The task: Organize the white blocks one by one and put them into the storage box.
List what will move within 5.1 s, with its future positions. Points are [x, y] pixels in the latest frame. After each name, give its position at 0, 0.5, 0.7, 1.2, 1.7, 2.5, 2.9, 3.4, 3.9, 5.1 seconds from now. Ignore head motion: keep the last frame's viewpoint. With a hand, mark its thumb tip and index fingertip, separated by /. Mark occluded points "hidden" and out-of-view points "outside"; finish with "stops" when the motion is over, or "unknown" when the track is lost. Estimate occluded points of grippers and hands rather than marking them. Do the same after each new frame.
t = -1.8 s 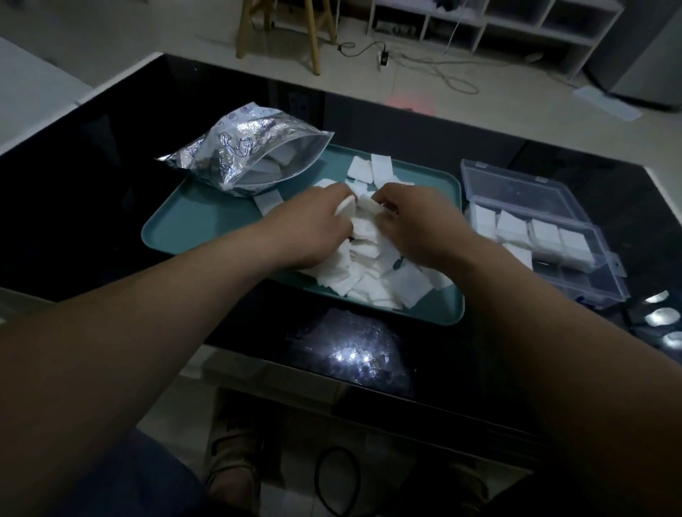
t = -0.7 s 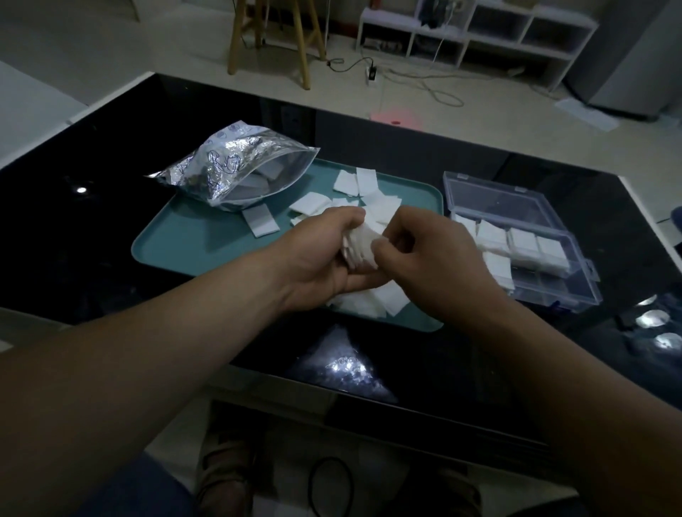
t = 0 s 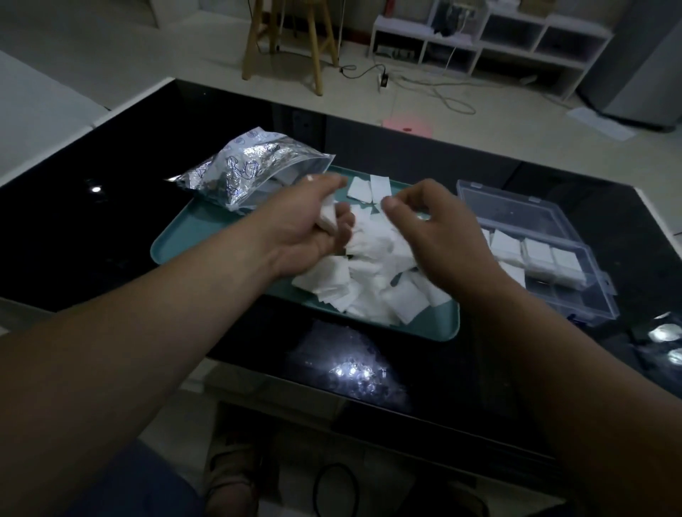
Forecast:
stack of white pads: [328, 216] [314, 233] [311, 242] [328, 199] [349, 249] [364, 250] [362, 243] [359, 250] [385, 266] [388, 245]
left hand: [341, 183]/[348, 184] [331, 213]/[332, 215] [328, 221]/[330, 223] [348, 217]/[354, 201] [372, 221]/[385, 230] [379, 213]/[399, 231] [380, 204]/[401, 222] [385, 214]/[395, 226] [409, 216]/[436, 244] [387, 218]/[417, 234]
right hand: [387, 199]/[393, 207] [355, 221]/[365, 208] [350, 233]/[352, 223] [409, 204]/[406, 210] [401, 236]/[405, 236] [399, 212]/[402, 224] [402, 212]/[400, 228] [405, 191]/[400, 213] [388, 191]/[399, 178] [374, 275]/[399, 245]

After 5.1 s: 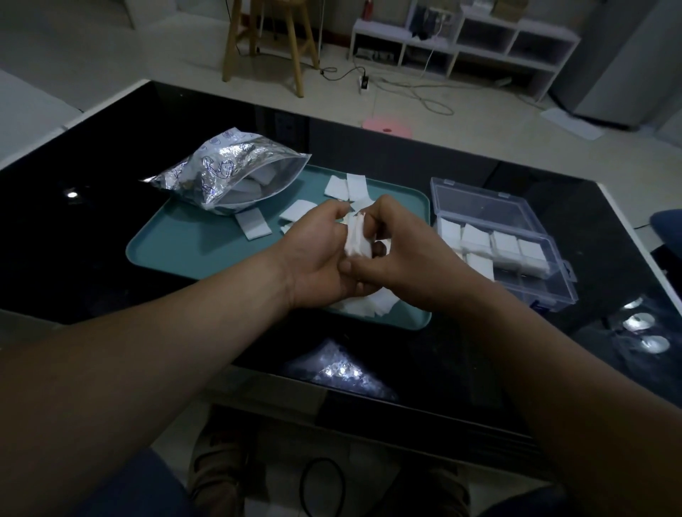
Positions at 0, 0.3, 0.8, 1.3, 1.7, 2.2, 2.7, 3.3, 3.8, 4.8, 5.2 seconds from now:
stack of white pads: [357, 238] [362, 238] [379, 240] [446, 205] [542, 257] [516, 278] [510, 280] [509, 278] stops
left hand: [358, 213]/[386, 227] [364, 229]/[388, 222] [367, 235]/[381, 220] [439, 215]/[433, 190] [496, 288]/[487, 284] [496, 292]/[503, 266] [499, 301]/[504, 281] [375, 228]/[383, 218] [340, 252]/[339, 215] [336, 244]/[340, 241] [337, 252]/[337, 238]
right hand: [347, 267]/[369, 239] [371, 217]/[376, 234] [391, 225]/[393, 251] [446, 210]/[441, 224] [549, 256]/[561, 247] [525, 275]/[533, 270] [526, 279]/[510, 288] [421, 233]/[407, 220] [371, 251]/[366, 232] [368, 232]/[360, 227] [354, 237]/[357, 241]

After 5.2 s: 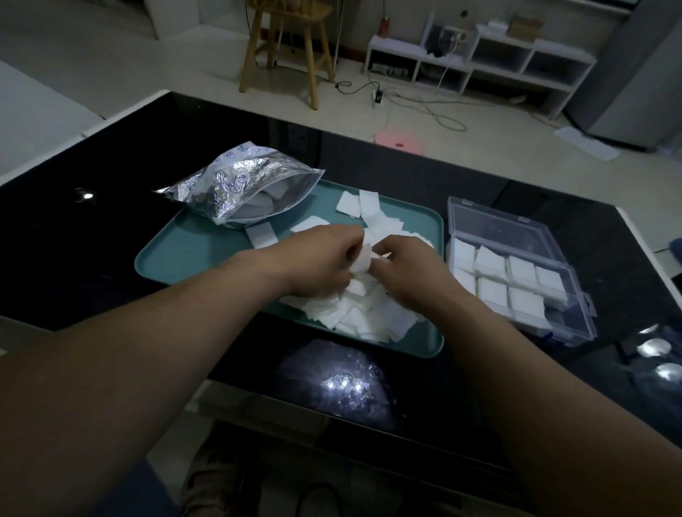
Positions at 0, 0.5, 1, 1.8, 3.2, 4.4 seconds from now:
stack of white pads: [361, 259] [374, 245] [354, 226] [347, 234] [346, 241] [359, 254]
left hand: [347, 271]/[349, 257] [362, 280]/[361, 250] [359, 226]/[373, 229] [358, 210]/[370, 220] [351, 221]/[371, 233] [373, 224]/[389, 238]
right hand: [365, 257]/[369, 260] [377, 254]/[374, 262] [374, 218]/[374, 206] [340, 230]/[354, 224] [365, 233]/[357, 240] [342, 274]/[365, 250]

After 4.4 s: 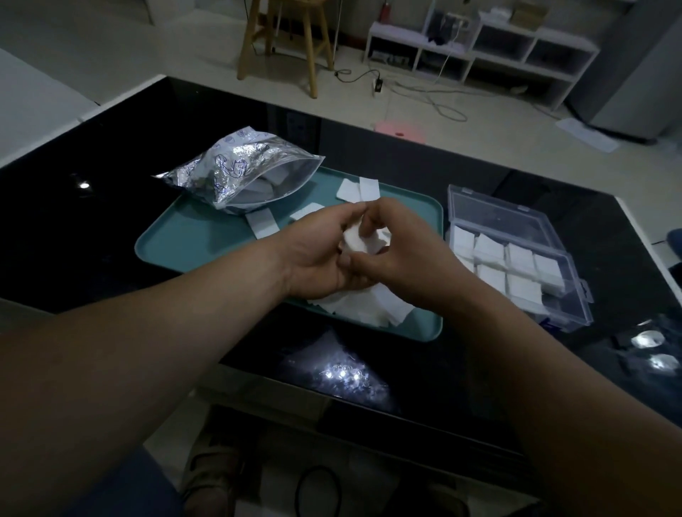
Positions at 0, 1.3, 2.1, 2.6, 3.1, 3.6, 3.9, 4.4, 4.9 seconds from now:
stack of white pads: [359, 239] [334, 239] [346, 236] [340, 245] [346, 248] [349, 243] [357, 240] [356, 233] [376, 254]
left hand: [374, 208]/[389, 223] [361, 220]/[356, 213] [362, 220]/[359, 210] [362, 232]/[365, 209] [365, 239]/[373, 216] [379, 225]/[370, 223] [381, 198]/[388, 222] [369, 190]/[404, 217] [394, 193]/[415, 230]
right hand: [342, 258]/[365, 234] [382, 310]/[386, 285] [411, 212]/[400, 215] [407, 245]/[414, 241] [425, 239]/[422, 244] [439, 224]/[433, 235] [369, 223]/[378, 239] [353, 256]/[375, 238] [361, 283]/[387, 251]

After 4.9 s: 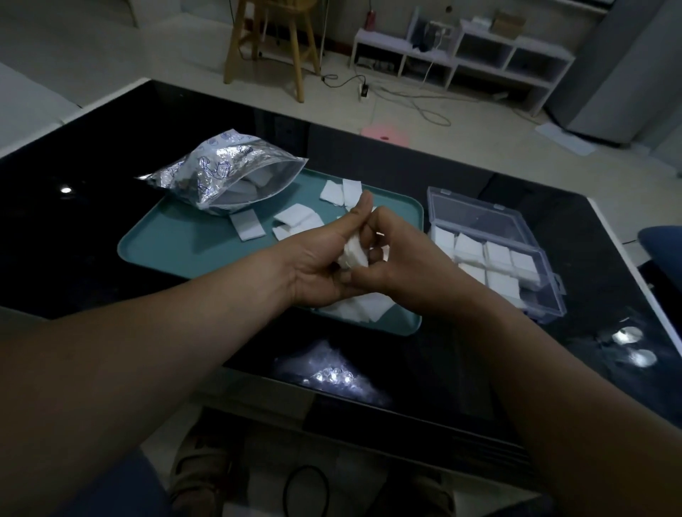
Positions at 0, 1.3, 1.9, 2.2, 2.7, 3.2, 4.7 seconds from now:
stack of white pads: [355, 252] [568, 273] [541, 292] [541, 295] [540, 301] [527, 292] [527, 292]
left hand: [372, 192]/[393, 228] [536, 289]/[533, 277] [514, 309]/[511, 293] [516, 308]/[517, 286] [524, 318]/[540, 291] [506, 287]/[507, 268] [356, 196]/[353, 205]
right hand: [341, 279]/[366, 248] [568, 265]/[576, 260] [545, 285]/[549, 286] [547, 281]/[548, 281] [545, 298]/[555, 292] [528, 259]/[532, 256] [377, 208]/[384, 199]

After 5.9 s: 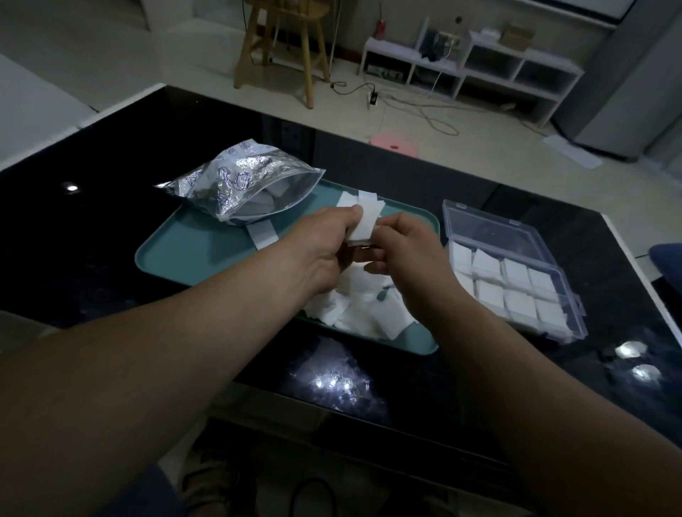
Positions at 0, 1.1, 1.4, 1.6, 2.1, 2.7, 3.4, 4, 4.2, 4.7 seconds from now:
stack of white pads: [363, 222] [333, 246] [337, 209] [366, 246] [349, 260] [349, 264] [350, 263] [366, 244] [364, 242] [371, 252]
left hand: [362, 213]/[367, 215] [347, 221]/[350, 214] [357, 204]/[367, 212] [390, 199]/[405, 227] [379, 235]/[377, 234] [376, 239]/[376, 241] [374, 238]/[373, 236] [385, 201]/[396, 229] [373, 212]/[389, 231] [382, 220]/[399, 239]
right hand: [377, 232]/[369, 236] [394, 259]/[394, 252] [407, 221]/[399, 226] [382, 228]/[374, 231] [401, 253]/[413, 244] [429, 240]/[434, 256] [397, 277]/[396, 250] [392, 227]/[397, 254] [365, 247]/[368, 244] [367, 269]/[389, 248]

